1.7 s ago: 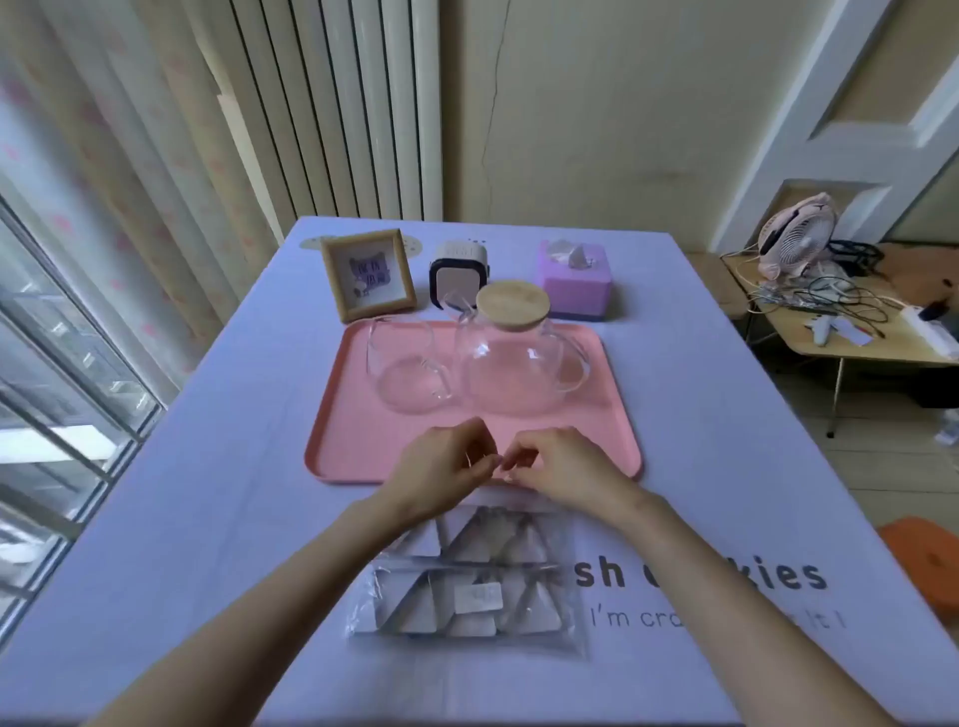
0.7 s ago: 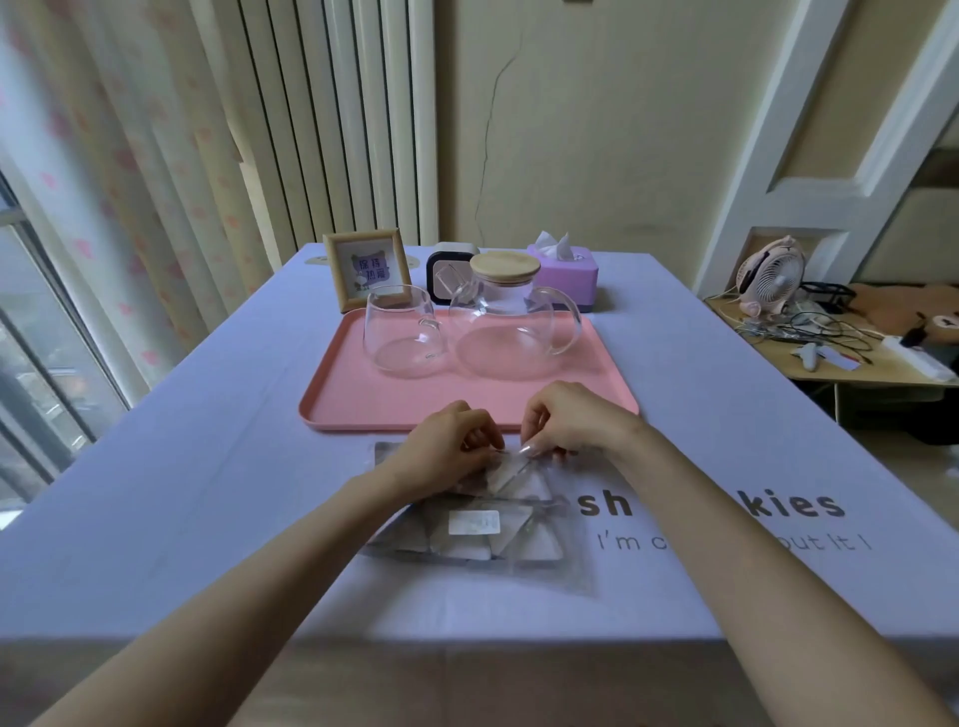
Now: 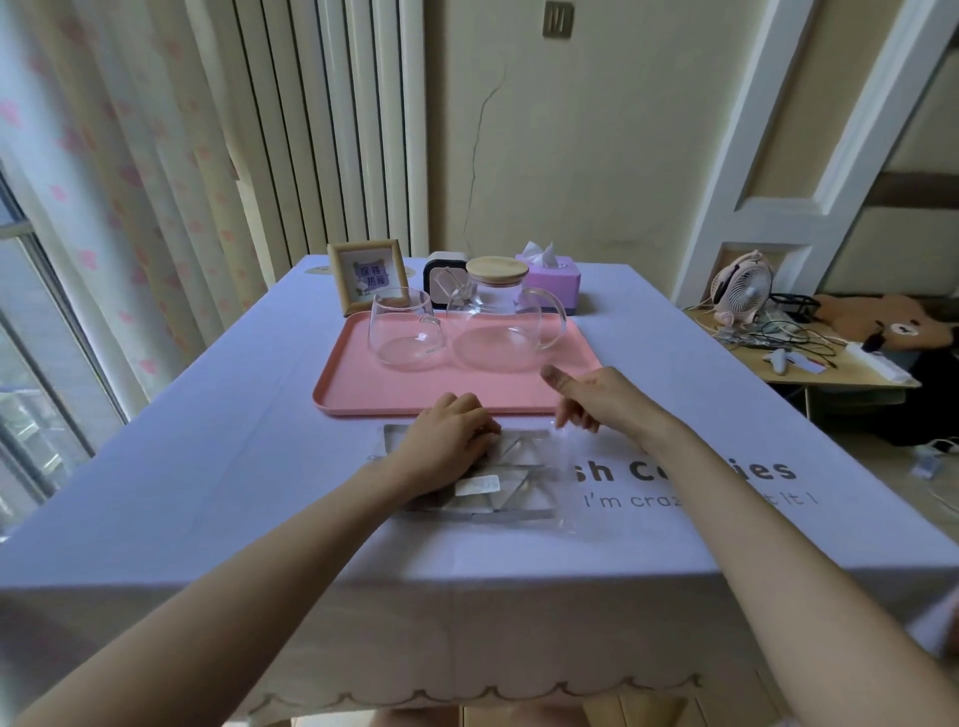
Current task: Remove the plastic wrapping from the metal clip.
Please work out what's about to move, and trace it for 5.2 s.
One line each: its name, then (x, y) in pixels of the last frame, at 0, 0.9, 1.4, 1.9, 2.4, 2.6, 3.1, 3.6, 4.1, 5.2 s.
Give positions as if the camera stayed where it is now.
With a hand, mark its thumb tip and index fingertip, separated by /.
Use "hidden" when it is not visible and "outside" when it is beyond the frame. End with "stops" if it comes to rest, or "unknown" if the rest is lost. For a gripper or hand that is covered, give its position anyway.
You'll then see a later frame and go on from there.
large clear plastic bag with label: (477, 477) (472, 477) (466, 472) (440, 460) (431, 454) (432, 454) (401, 450) (408, 453) (402, 456) (335, 438)
narrow clear plastic sleeve: (477, 493) (467, 490) (462, 484) (450, 471) (439, 465) (440, 465) (429, 457) (425, 459) (423, 460) (466, 456)
narrow clear plastic sleeve: (494, 448) (471, 447) (470, 440) (447, 430) (440, 425) (439, 423) (469, 418) (442, 425) (439, 425) (466, 425)
bunch of triangular metal clips: (477, 493) (467, 490) (462, 484) (450, 471) (439, 465) (440, 465) (429, 457) (426, 459) (423, 460) (463, 457)
bunch of triangular metal clips: (494, 448) (471, 447) (470, 440) (447, 430) (440, 425) (439, 423) (469, 418) (442, 425) (439, 425) (463, 426)
left hand: (500, 433)/(491, 433) (404, 449)/(394, 425) (388, 436)/(386, 420) (344, 419)/(343, 408) (341, 429)/(341, 416) (343, 430)/(343, 416) (307, 416)/(308, 400) (365, 435)/(350, 420) (372, 497)/(351, 419) (221, 410)/(221, 412)
right hand: (535, 371)/(554, 428) (566, 478)/(558, 464) (551, 475)/(561, 468) (546, 464)/(526, 458) (527, 441)/(503, 436) (518, 441)/(506, 428) (543, 438)/(552, 440) (491, 451)/(504, 454) (511, 452)/(514, 463) (558, 439)/(552, 439)

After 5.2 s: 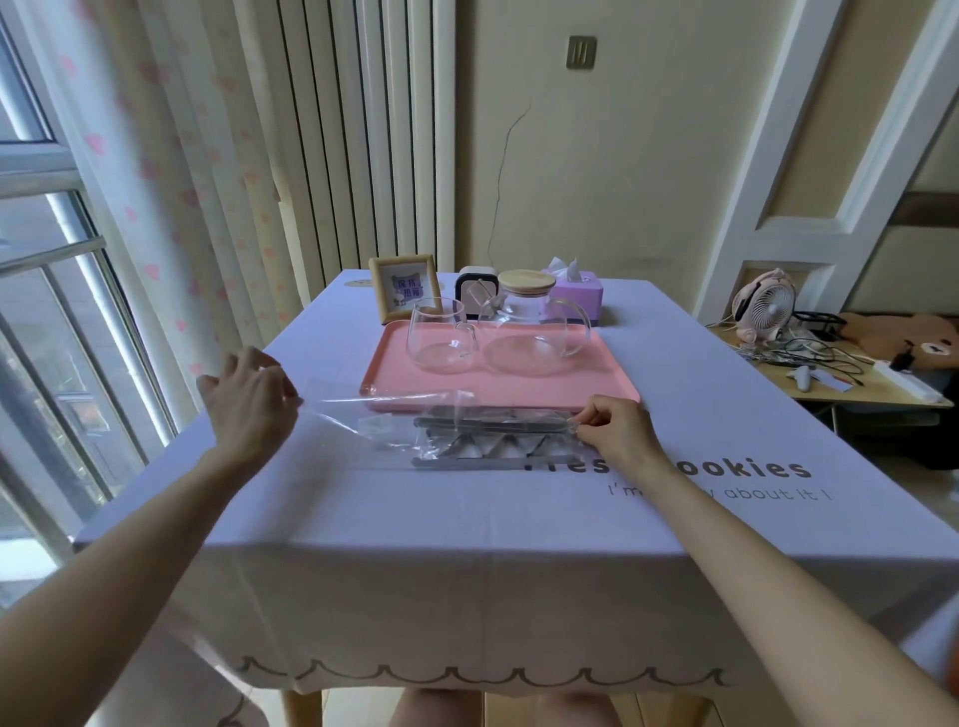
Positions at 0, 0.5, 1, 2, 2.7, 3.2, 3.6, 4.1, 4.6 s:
large clear plastic bag with label: (382, 427) (315, 418) (347, 223) (660, 395) (682, 409) stops
narrow clear plastic sleeve: (498, 450) (499, 448) (498, 446) (520, 446) (518, 445) (524, 452) (518, 447) (505, 446) (505, 446)
narrow clear plastic sleeve: (498, 421) (501, 421) (497, 420) (518, 422) (511, 419) (506, 429) (519, 424) (510, 410) (470, 399)
bunch of triangular metal clips: (494, 450) (496, 448) (495, 446) (517, 446) (515, 444) (520, 452) (515, 447) (504, 445) (504, 445)
bunch of triangular metal clips: (494, 421) (498, 421) (494, 420) (515, 422) (512, 419) (503, 429) (513, 424) (504, 409) (466, 398)
left hand: (281, 402)/(282, 403) (206, 397)/(207, 390) (224, 293)/(208, 295) (494, 432)/(481, 392) (486, 422)/(485, 415) (505, 449)/(499, 416) (493, 442)/(497, 409) (481, 433)/(475, 389) (449, 405)/(441, 384)
right hand: (582, 436)/(577, 435) (588, 437)/(581, 438) (565, 405)/(551, 386) (691, 400)/(711, 394) (520, 405)/(511, 408) (530, 434)/(528, 428) (540, 408)/(549, 402) (557, 408)/(562, 414) (563, 414)/(555, 411)

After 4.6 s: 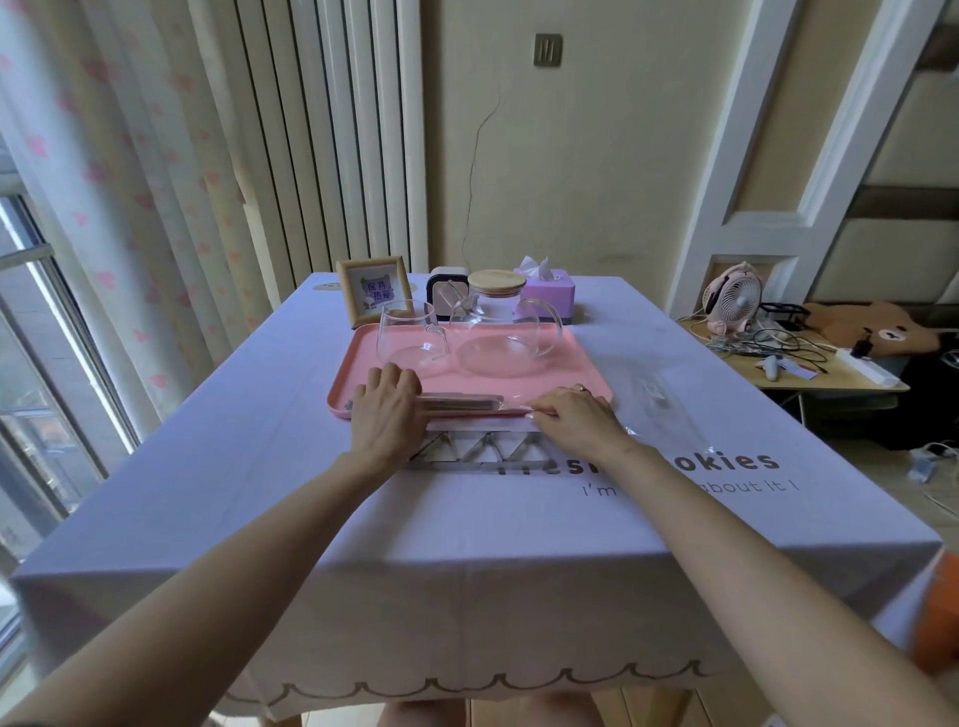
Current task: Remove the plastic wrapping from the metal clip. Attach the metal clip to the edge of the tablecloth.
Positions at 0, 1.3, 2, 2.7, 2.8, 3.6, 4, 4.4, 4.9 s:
narrow clear plastic sleeve: (479, 448) (488, 454) (471, 454) (438, 450) (439, 440) (433, 373) (463, 360) (455, 345) (453, 316)
narrow clear plastic sleeve: (442, 403) (375, 404) stops
bunch of triangular metal clips: (477, 448) (476, 455) (465, 454) (437, 450) (437, 441) (434, 376) (462, 368) (452, 356) (448, 368)
bunch of triangular metal clips: (437, 403) (417, 401) stops
left hand: (421, 411)/(412, 389) (470, 472)/(460, 436) (444, 472)/(434, 427) (380, 431)/(369, 439) (381, 407)/(373, 413) (454, 409)/(438, 373) (471, 433)/(456, 402) (453, 422)/(446, 400) (452, 417)/(441, 400)
right hand: (536, 415)/(529, 412) (523, 421)/(531, 421) (522, 410)/(532, 443) (474, 478)/(502, 440) (475, 470)/(505, 436) (460, 387)/(469, 373) (477, 323)/(474, 330) (482, 281)/(478, 282) (474, 242)/(471, 247)

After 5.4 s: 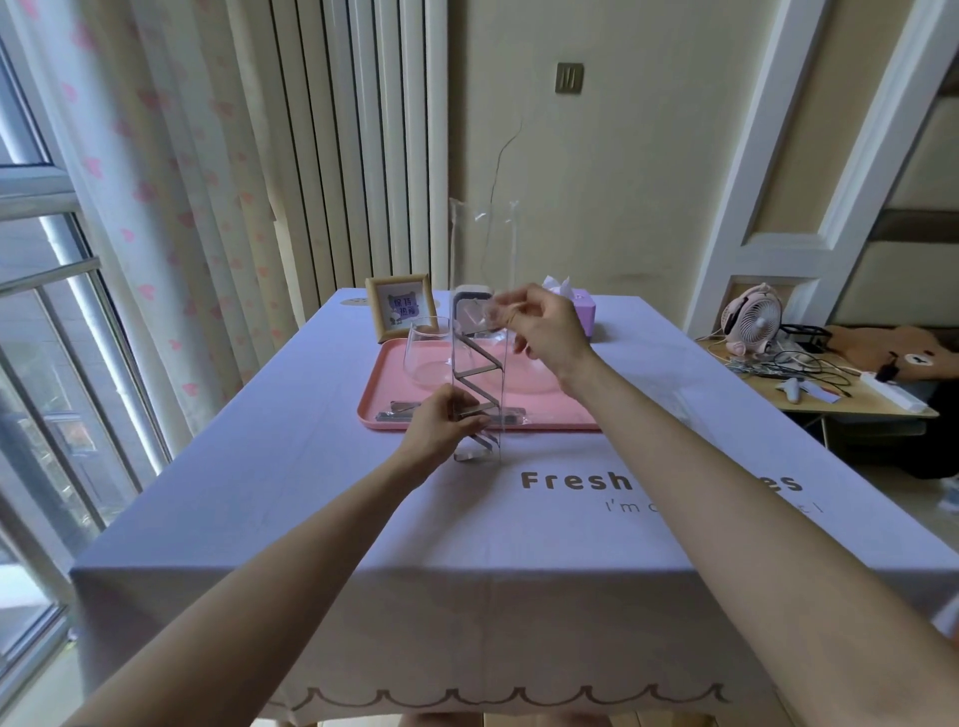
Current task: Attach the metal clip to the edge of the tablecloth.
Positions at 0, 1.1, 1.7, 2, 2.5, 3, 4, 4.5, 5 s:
narrow clear plastic sleeve: (484, 307) (517, 273) (563, 269) (602, 255) (618, 371) (662, 418) (650, 392) stops
narrow clear plastic sleeve: (442, 412) (442, 412) (442, 412) (442, 412) (442, 412) (442, 412) (487, 396) (454, 347) (427, 333)
bunch of triangular metal clips: (478, 382) (470, 416) (472, 438) (487, 432) (474, 457) stops
bunch of triangular metal clips: (442, 412) (442, 412) (442, 412) (442, 412) (442, 412) (442, 412) (468, 403) (451, 360) (444, 348)
left hand: (485, 419)/(472, 408) (470, 414)/(458, 408) (449, 426)/(447, 394) (497, 434)/(486, 402) (521, 453)/(528, 405) (492, 399)/(476, 372) (403, 407)/(410, 408) (399, 330)/(410, 322) (457, 402)/(458, 389)
right hand: (491, 310)/(496, 310) (504, 346)/(500, 353) (538, 337)/(532, 349) (568, 326)/(565, 331) (629, 371)/(628, 372) (655, 393)/(649, 378) (527, 400)/(513, 392) (465, 367)/(457, 376) (446, 370)/(448, 350)

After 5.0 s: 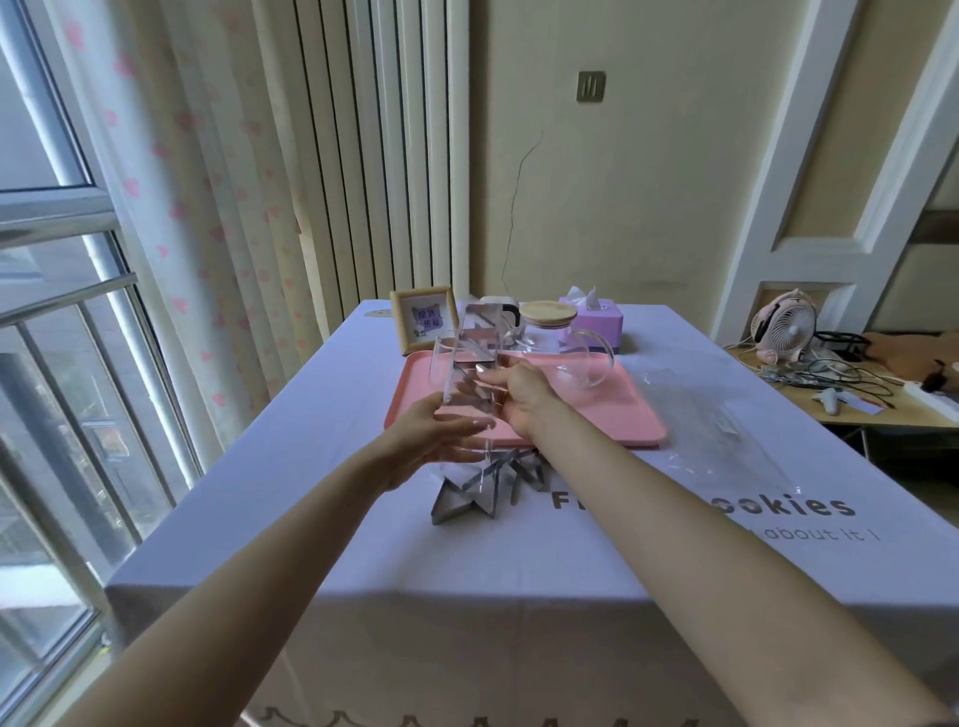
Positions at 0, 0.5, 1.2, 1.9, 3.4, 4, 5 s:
narrow clear plastic sleeve: (477, 367) (437, 324) (413, 350) (423, 311) (464, 273) (512, 259) (652, 397)
bunch of triangular metal clips: (477, 367) (429, 339) (410, 376) (417, 384) (407, 408) (428, 429) (428, 429)
left hand: (485, 419)/(485, 405) (422, 409)/(417, 398) (414, 441)/(397, 426) (420, 431)/(413, 418) (400, 396)/(386, 388) (403, 391)/(351, 377) (450, 416)/(425, 383)
right hand: (473, 385)/(475, 365) (454, 340)/(458, 328) (430, 270)/(430, 282) (436, 257)/(438, 269) (447, 321)/(441, 329) (477, 325)/(470, 326) (678, 397)/(677, 394)

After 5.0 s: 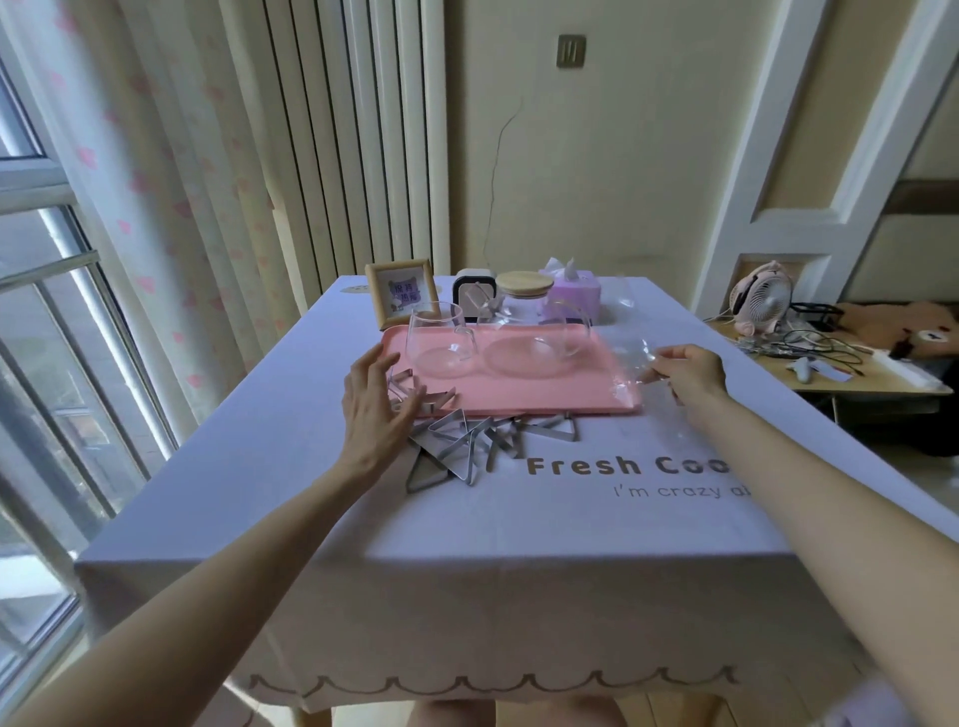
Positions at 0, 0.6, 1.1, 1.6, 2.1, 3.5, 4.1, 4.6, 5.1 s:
narrow clear plastic sleeve: (626, 364) (601, 366) (615, 391) stops
single triangular metal clip: hidden hidden (484, 444) (499, 464) (543, 481) (563, 531) (598, 504) (568, 487) (526, 513)
left hand: (424, 386)/(399, 355) (452, 415)/(442, 409) (472, 474)/(455, 472) (515, 482)/(492, 449) (511, 519)/(514, 486) (509, 550)/(511, 507) (443, 561)/(437, 520) (500, 529)/(507, 493) (525, 559)/(511, 512)
right hand: (651, 364)/(651, 361) (597, 361)/(590, 360) (492, 451)/(487, 451) (501, 452)/(496, 473) (548, 486)/(524, 494) (535, 563)/(519, 562) (612, 547)/(605, 527) (568, 514)/(563, 512) (532, 542)/(523, 534)

